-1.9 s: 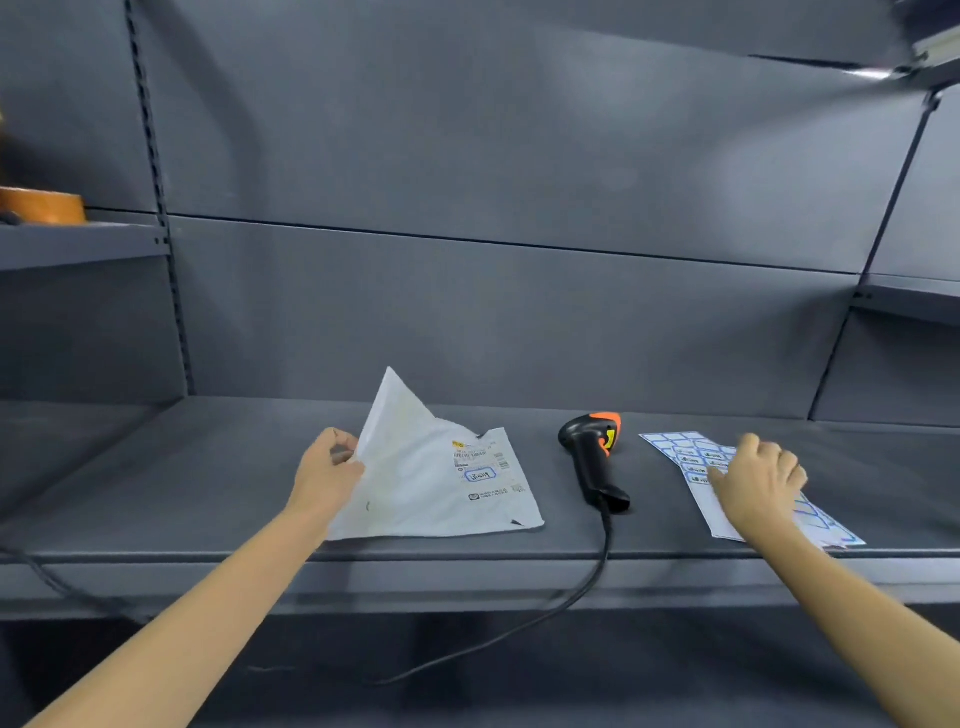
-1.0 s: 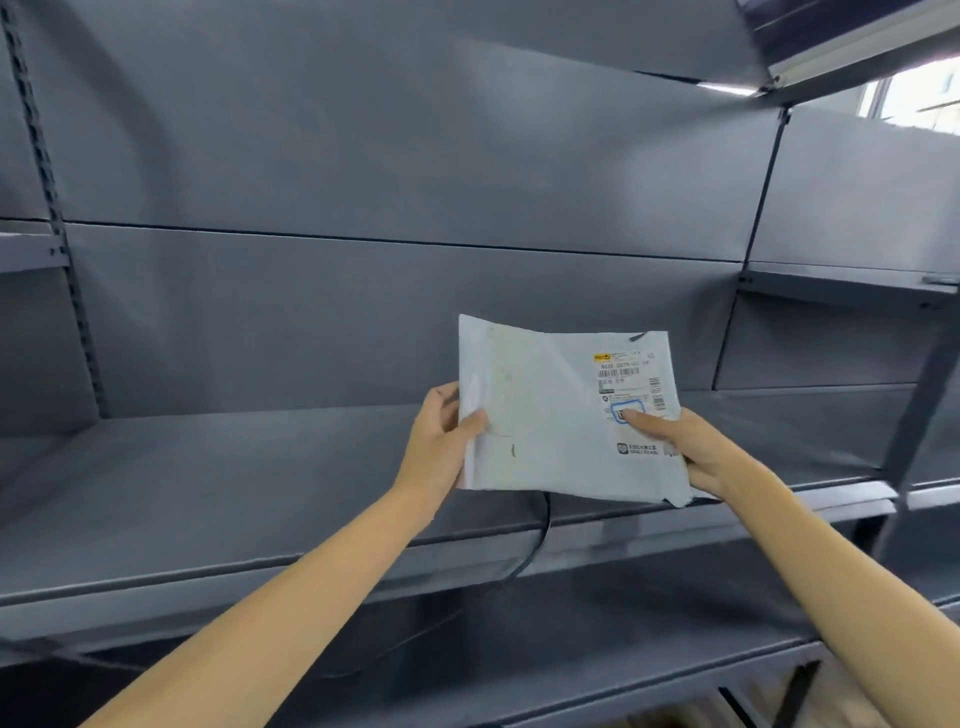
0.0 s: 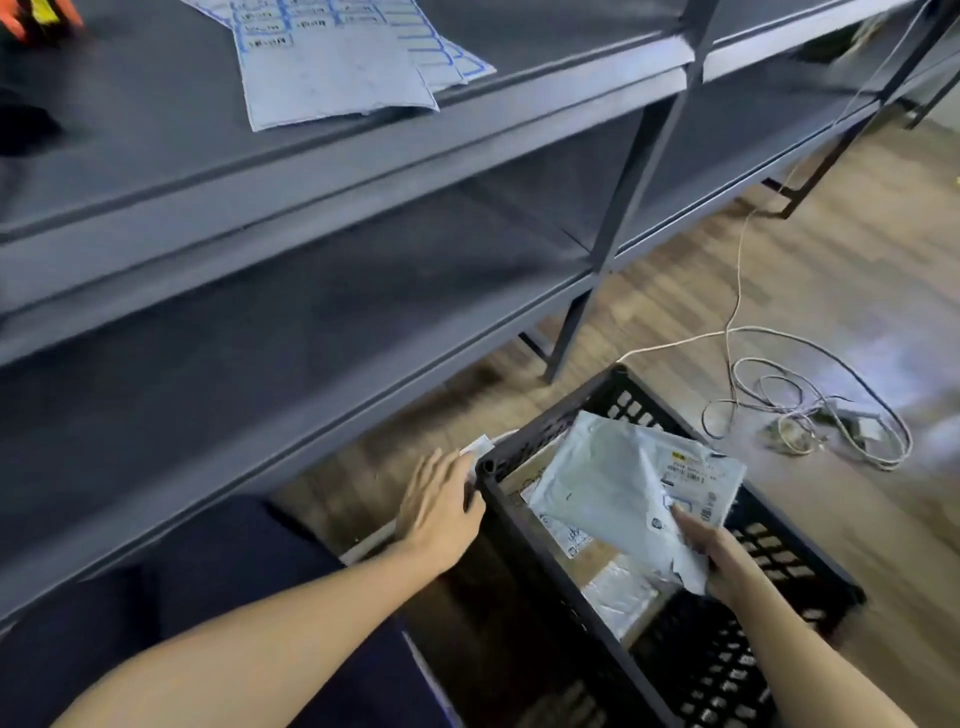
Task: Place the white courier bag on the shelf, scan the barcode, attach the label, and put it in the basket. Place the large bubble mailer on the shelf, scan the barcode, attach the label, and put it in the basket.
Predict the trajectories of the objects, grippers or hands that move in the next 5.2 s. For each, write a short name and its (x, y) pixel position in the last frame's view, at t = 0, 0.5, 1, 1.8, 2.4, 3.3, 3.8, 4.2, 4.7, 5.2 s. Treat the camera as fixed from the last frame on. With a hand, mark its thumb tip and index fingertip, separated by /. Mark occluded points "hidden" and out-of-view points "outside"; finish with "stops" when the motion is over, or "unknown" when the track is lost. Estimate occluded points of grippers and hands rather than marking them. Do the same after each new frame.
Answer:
white courier bag: (636, 492) (582, 512) (585, 517) (559, 584) hidden hidden hidden hidden hidden hidden
left hand: (478, 481)/(470, 439) (486, 490)/(474, 451) (484, 492)/(472, 451) (496, 253)/(504, 173) outside unknown
right hand: (667, 515)/(661, 509) (589, 545)/(593, 546) (605, 545)/(620, 547) (613, 185)/(639, 164) outside unknown

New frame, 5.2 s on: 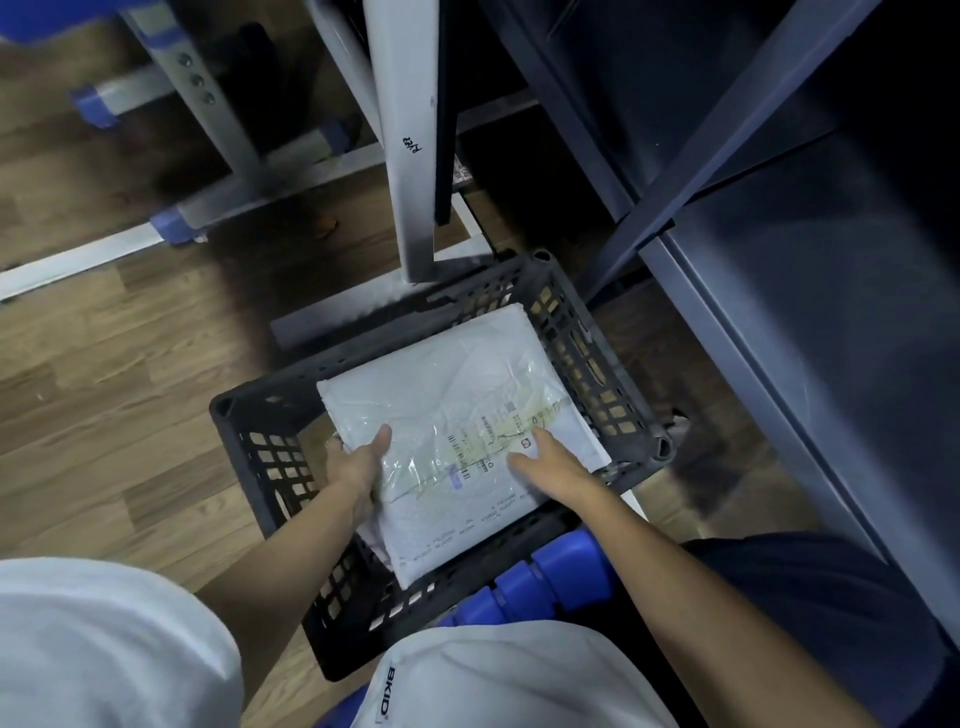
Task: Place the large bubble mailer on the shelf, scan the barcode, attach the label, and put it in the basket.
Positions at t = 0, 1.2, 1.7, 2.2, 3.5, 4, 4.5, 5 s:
large white bubble mailer: (454, 438) (499, 286) (758, 123) hidden hidden hidden hidden hidden
left hand: (389, 426)/(359, 434) (340, 273)/(352, 245) (321, 65)/(377, 33) unknown
right hand: (509, 450)/(532, 423) (702, 267)/(689, 291) unknown

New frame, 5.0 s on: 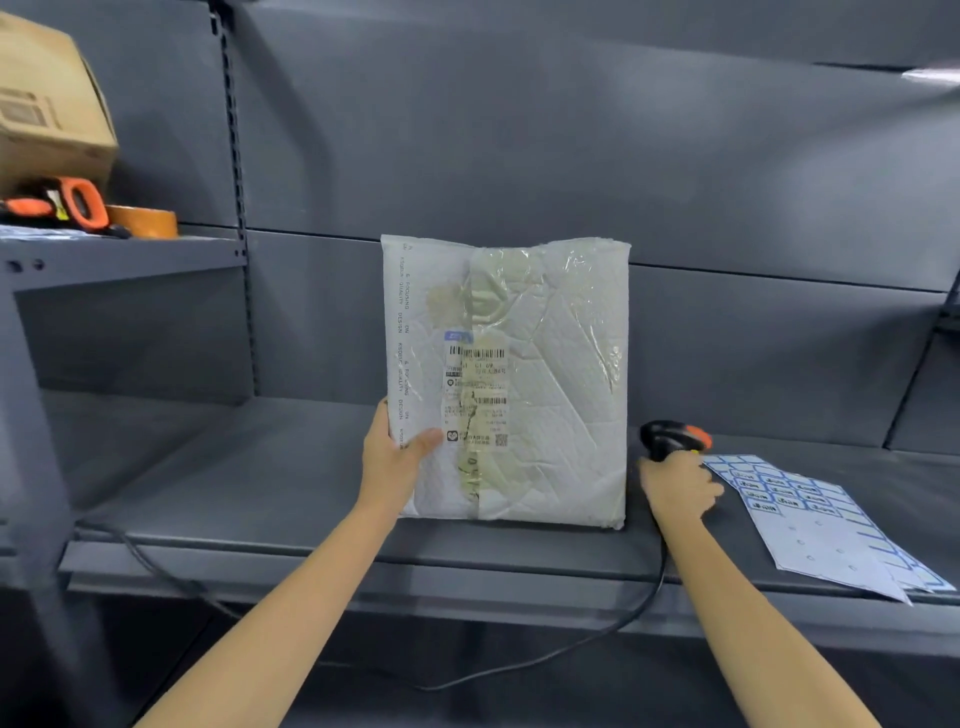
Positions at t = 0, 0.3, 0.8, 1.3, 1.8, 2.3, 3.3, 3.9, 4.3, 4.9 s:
large white bubble mailer: (507, 381) (505, 383) (503, 377) (501, 384) (505, 382) (501, 476) (506, 487) stops
black and orange barcode scanner: (670, 453) (646, 436) (516, 452) (654, 439) (671, 461) (660, 456) stops
sheet of blue-bordered labels: (814, 531) (814, 531) (814, 531) (814, 531) (814, 531) (814, 531) (812, 515) (592, 425) (511, 491) (494, 504)
left hand: (439, 430)/(415, 394) (439, 427)/(416, 392) (435, 427)/(415, 396) (438, 426)/(417, 393) (437, 427)/(415, 395) (441, 471)/(435, 451) (456, 465)/(459, 451) (490, 384)/(512, 387) (467, 434)/(491, 427) (459, 444)/(489, 435)
right hand: (649, 460)/(691, 464) (616, 435)/(633, 435) (480, 474)/(489, 457) (632, 427)/(643, 436) (648, 477)/(667, 472) (642, 470)/(665, 463) (822, 513)/(858, 511) (555, 432)/(571, 410) (464, 471)/(465, 451) (471, 458)/(471, 462)

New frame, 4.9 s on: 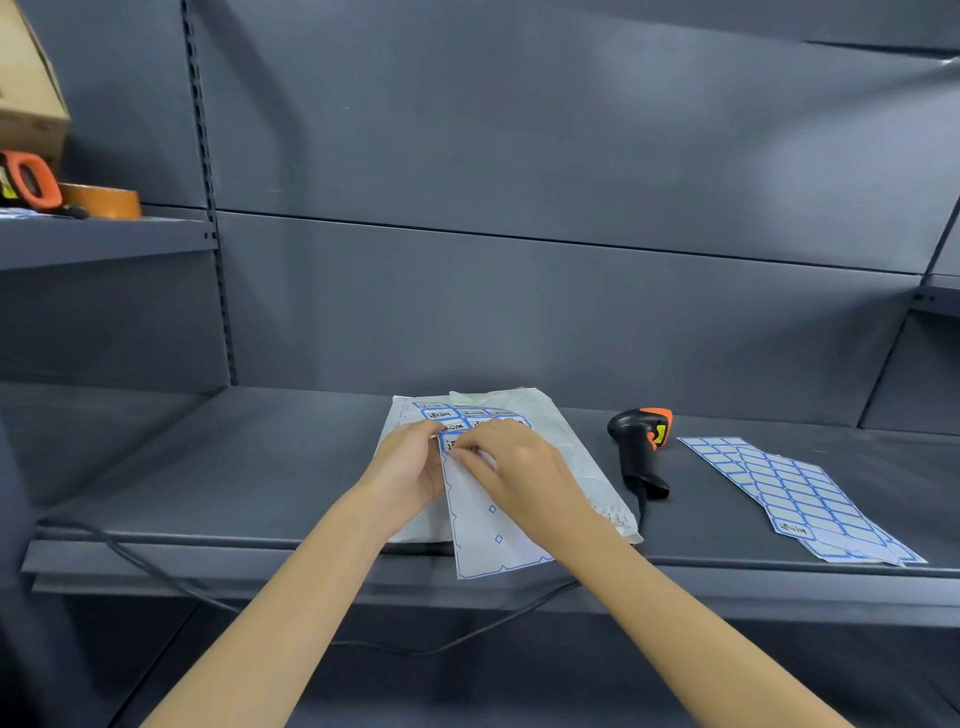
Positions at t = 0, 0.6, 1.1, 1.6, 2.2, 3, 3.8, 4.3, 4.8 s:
large white bubble mailer: (540, 443) (540, 443) (540, 443) (540, 443) (540, 443) (507, 451) (930, 551) outside outside
sheet of blue-bordered labels: (483, 498) (471, 474) (352, 477) (388, 451) (747, 466) (779, 496) stops
left hand: (445, 432)/(476, 422) (428, 428)/(453, 410) (292, 431)/(319, 421) (342, 402)/(365, 391) (412, 445)/(371, 439) (407, 423)/(398, 402) (750, 497)/(739, 455) outside outside
right hand: (457, 447)/(457, 450) (509, 402)/(498, 406) (478, 438)/(484, 451) (463, 377)/(455, 396) (772, 445)/(771, 444) (780, 479)/(806, 465) outside outside outside

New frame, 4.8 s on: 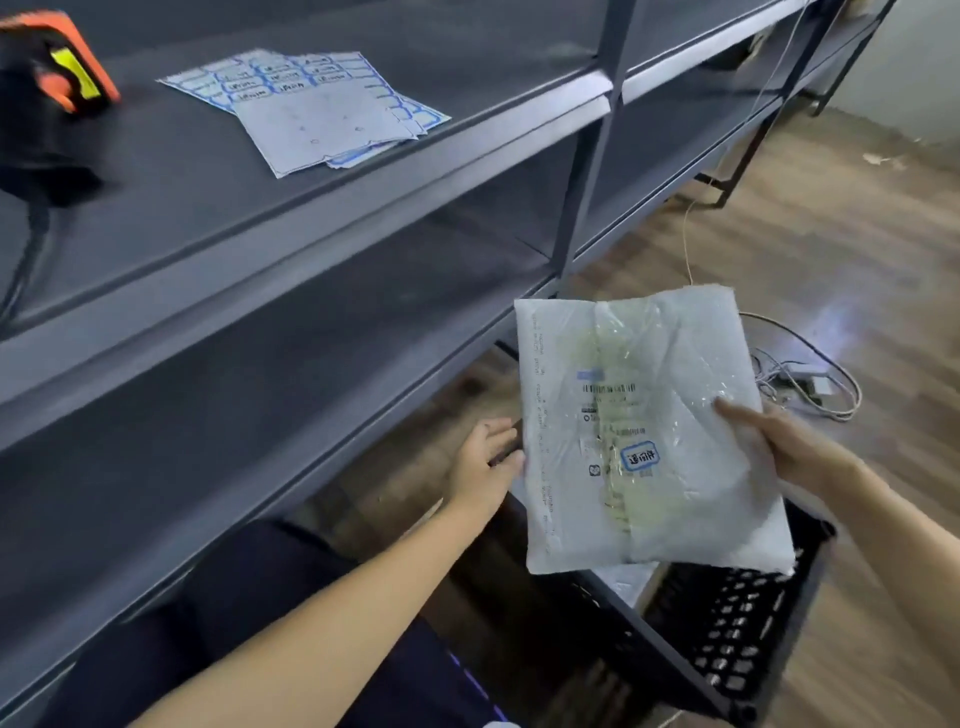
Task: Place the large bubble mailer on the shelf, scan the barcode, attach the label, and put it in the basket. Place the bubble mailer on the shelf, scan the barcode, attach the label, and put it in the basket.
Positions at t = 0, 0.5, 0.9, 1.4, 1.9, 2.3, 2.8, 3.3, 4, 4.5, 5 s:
large white bubble mailer: (648, 432) (657, 481) (615, 489) (602, 497) (596, 493) (603, 516) (603, 516) hidden hidden hidden hidden
left hand: (522, 452)/(515, 429) (475, 476)/(469, 442) (459, 489)/(452, 458) (439, 464)/(430, 432) (463, 459)/(456, 423) (496, 373)/(495, 327) outside unknown
right hand: (713, 411)/(700, 414) (676, 443)/(673, 434) (622, 451)/(643, 441) (590, 474)/(593, 482) (575, 446)/(584, 432) (584, 338)/(598, 324) (211, 61)/(244, 28) outside unknown

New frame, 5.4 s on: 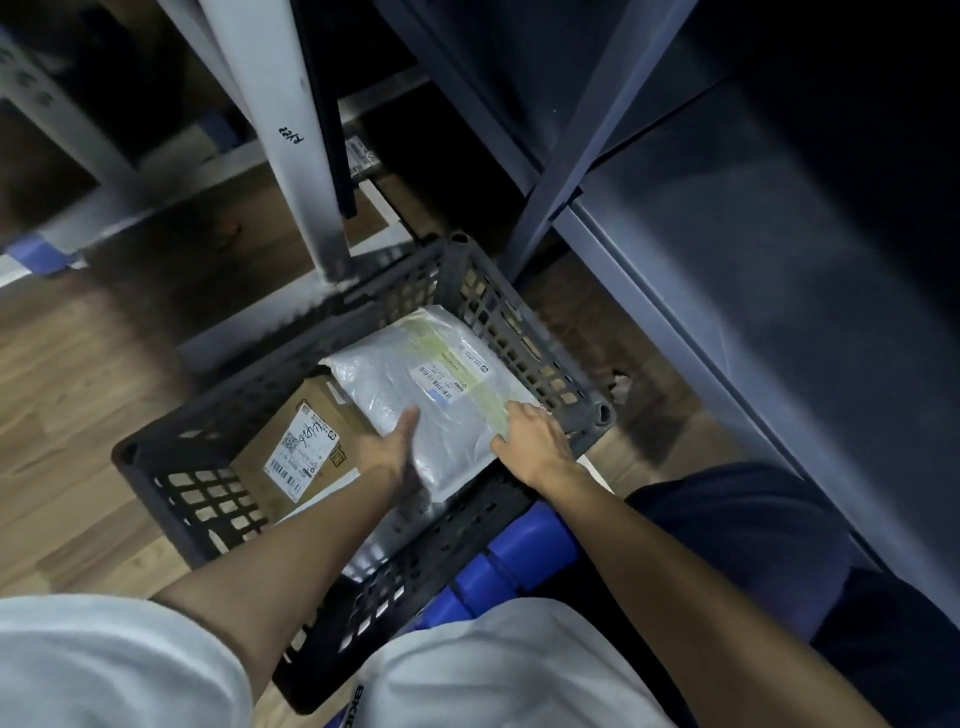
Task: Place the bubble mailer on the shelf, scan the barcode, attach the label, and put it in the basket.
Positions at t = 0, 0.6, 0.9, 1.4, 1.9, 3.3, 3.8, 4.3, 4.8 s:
small bubble mailer with yellowish tape: (429, 398) (440, 392) (429, 407) (426, 379) (430, 123) hidden hidden hidden hidden
left hand: (418, 405)/(382, 437) (442, 411)/(405, 407) (409, 436)/(383, 425) (362, 424)/(348, 426) (277, 221)/(259, 190) unknown
right hand: (497, 433)/(509, 408) (512, 421)/(523, 397) (525, 403)/(538, 379) (560, 350)/(564, 325) outside unknown

